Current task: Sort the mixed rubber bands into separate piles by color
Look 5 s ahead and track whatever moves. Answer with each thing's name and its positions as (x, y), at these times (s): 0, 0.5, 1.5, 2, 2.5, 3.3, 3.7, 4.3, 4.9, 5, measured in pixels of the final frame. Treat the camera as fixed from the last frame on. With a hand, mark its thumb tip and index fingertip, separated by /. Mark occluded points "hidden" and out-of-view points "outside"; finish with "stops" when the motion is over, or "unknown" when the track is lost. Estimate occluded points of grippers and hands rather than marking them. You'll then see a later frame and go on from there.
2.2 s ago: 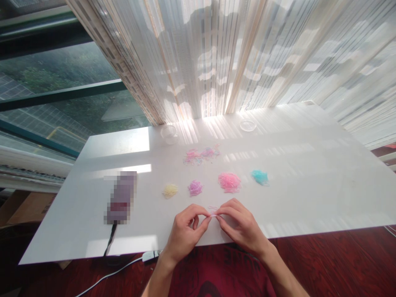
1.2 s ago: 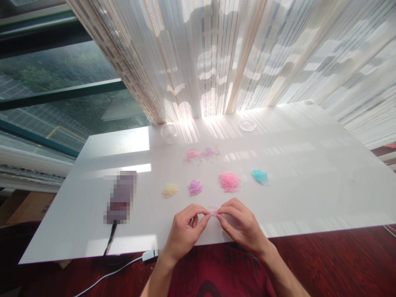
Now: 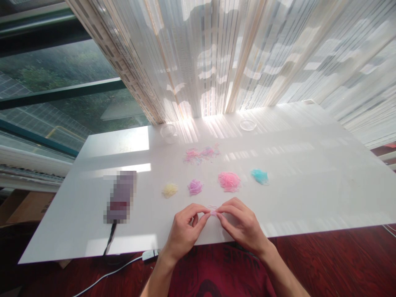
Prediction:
pink rubber band: hidden hidden hidden hidden hidden hidden (219, 212) (223, 204) (240, 187) (240, 186)
right hand: (219, 213)/(215, 214) (220, 214)/(215, 214) (220, 214)/(215, 214) (219, 217)/(215, 214) (220, 217)/(219, 220) (222, 215)/(220, 217) (221, 212)/(219, 216) (227, 204)/(225, 208) (242, 187)/(241, 190) (243, 186)/(242, 190)

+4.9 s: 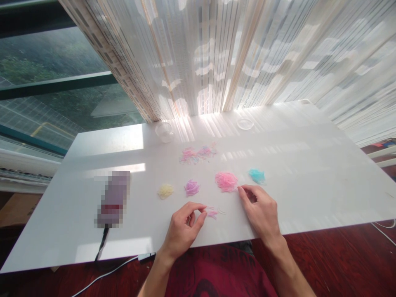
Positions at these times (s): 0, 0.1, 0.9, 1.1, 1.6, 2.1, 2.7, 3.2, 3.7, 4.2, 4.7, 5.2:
left hand: (204, 213)/(206, 210) (204, 213)/(206, 211) (207, 216)/(208, 211) (206, 215)/(207, 216) (206, 214)/(209, 213) (203, 218)/(206, 211) (203, 215)/(206, 216) (204, 216)/(206, 216) (198, 216)/(202, 216) (202, 217)/(203, 212) (204, 218)/(208, 217) (206, 219)/(208, 219)
right hand: (239, 187)/(238, 190) (240, 187)/(239, 190) (218, 214)/(214, 211) (217, 213)/(215, 213) (218, 212)/(215, 213) (219, 212)/(216, 214) (212, 217)/(209, 213) (214, 215)/(209, 214) (216, 212)/(212, 212) (216, 214)/(211, 213) (215, 215)/(211, 217) (215, 216)/(212, 217)

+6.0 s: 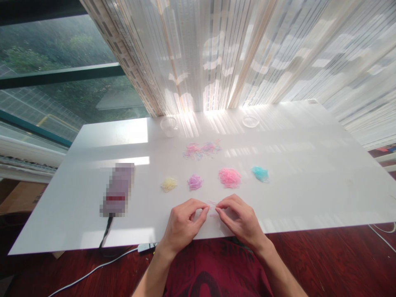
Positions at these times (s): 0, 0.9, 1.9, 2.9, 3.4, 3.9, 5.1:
pink rubber band: (214, 207) (215, 206) (238, 189) hidden hidden hidden hidden
right hand: (219, 207)/(217, 209) (221, 208)/(218, 209) (241, 192)/(236, 190) (215, 214)/(210, 213) (216, 214)/(212, 213) (216, 214)/(214, 214) (217, 214)/(217, 217)

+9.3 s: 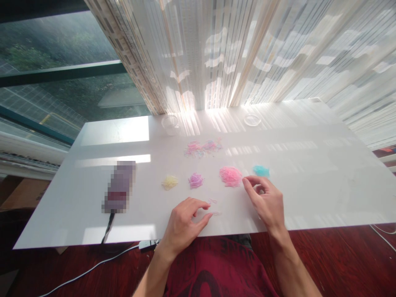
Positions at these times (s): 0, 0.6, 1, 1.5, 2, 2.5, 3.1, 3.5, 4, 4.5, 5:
yellow rubber band: hidden hidden (212, 212) (215, 211) (213, 209) (211, 207) (211, 208) (210, 207) (207, 205) (173, 192) (164, 184)
left hand: (208, 212)/(209, 209) (208, 212)/(208, 210) (205, 208)/(208, 211) (210, 211)/(214, 207) (207, 209)/(211, 210) (205, 207)/(208, 208) (205, 209)/(209, 210) (206, 208)/(208, 211) (202, 205)/(204, 211) (173, 192)/(174, 194) (160, 187)/(161, 187)
right hand: (244, 178)/(244, 181) (239, 174)/(240, 176) (243, 182)/(241, 182) (219, 214)/(217, 214) (218, 211)/(215, 211) (219, 210)/(215, 210) (218, 211)/(215, 207) (215, 211)/(212, 209) (217, 209)/(215, 212) stops

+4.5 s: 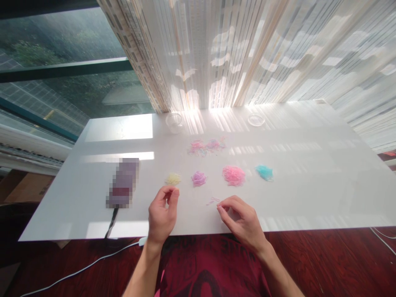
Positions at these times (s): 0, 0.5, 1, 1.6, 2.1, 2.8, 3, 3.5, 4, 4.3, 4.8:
yellow rubber band: (177, 189) (168, 182) (168, 179) hidden hidden hidden hidden hidden hidden hidden hidden
purple rubber band: (210, 203) (210, 203) (210, 203) (213, 205) (214, 208) (213, 205) (212, 206) (212, 207) (212, 206) (211, 205) (195, 185)
left hand: (177, 189)/(178, 192) (164, 184)/(165, 184) (165, 182)/(167, 180) (211, 208)/(214, 204) (212, 209)/(214, 212) (209, 208)/(212, 208) (208, 208)/(211, 208) (209, 210)/(211, 209) (209, 209)/(210, 209) (209, 208)/(210, 209) (192, 188)/(194, 186)
right hand: (221, 206)/(219, 211) (219, 206)/(218, 210) (220, 205)/(219, 210) (217, 208)/(214, 211) (217, 209)/(216, 214) (220, 210)/(217, 209) (216, 212)/(215, 208) (215, 214)/(214, 213) (218, 210)/(215, 210) stops

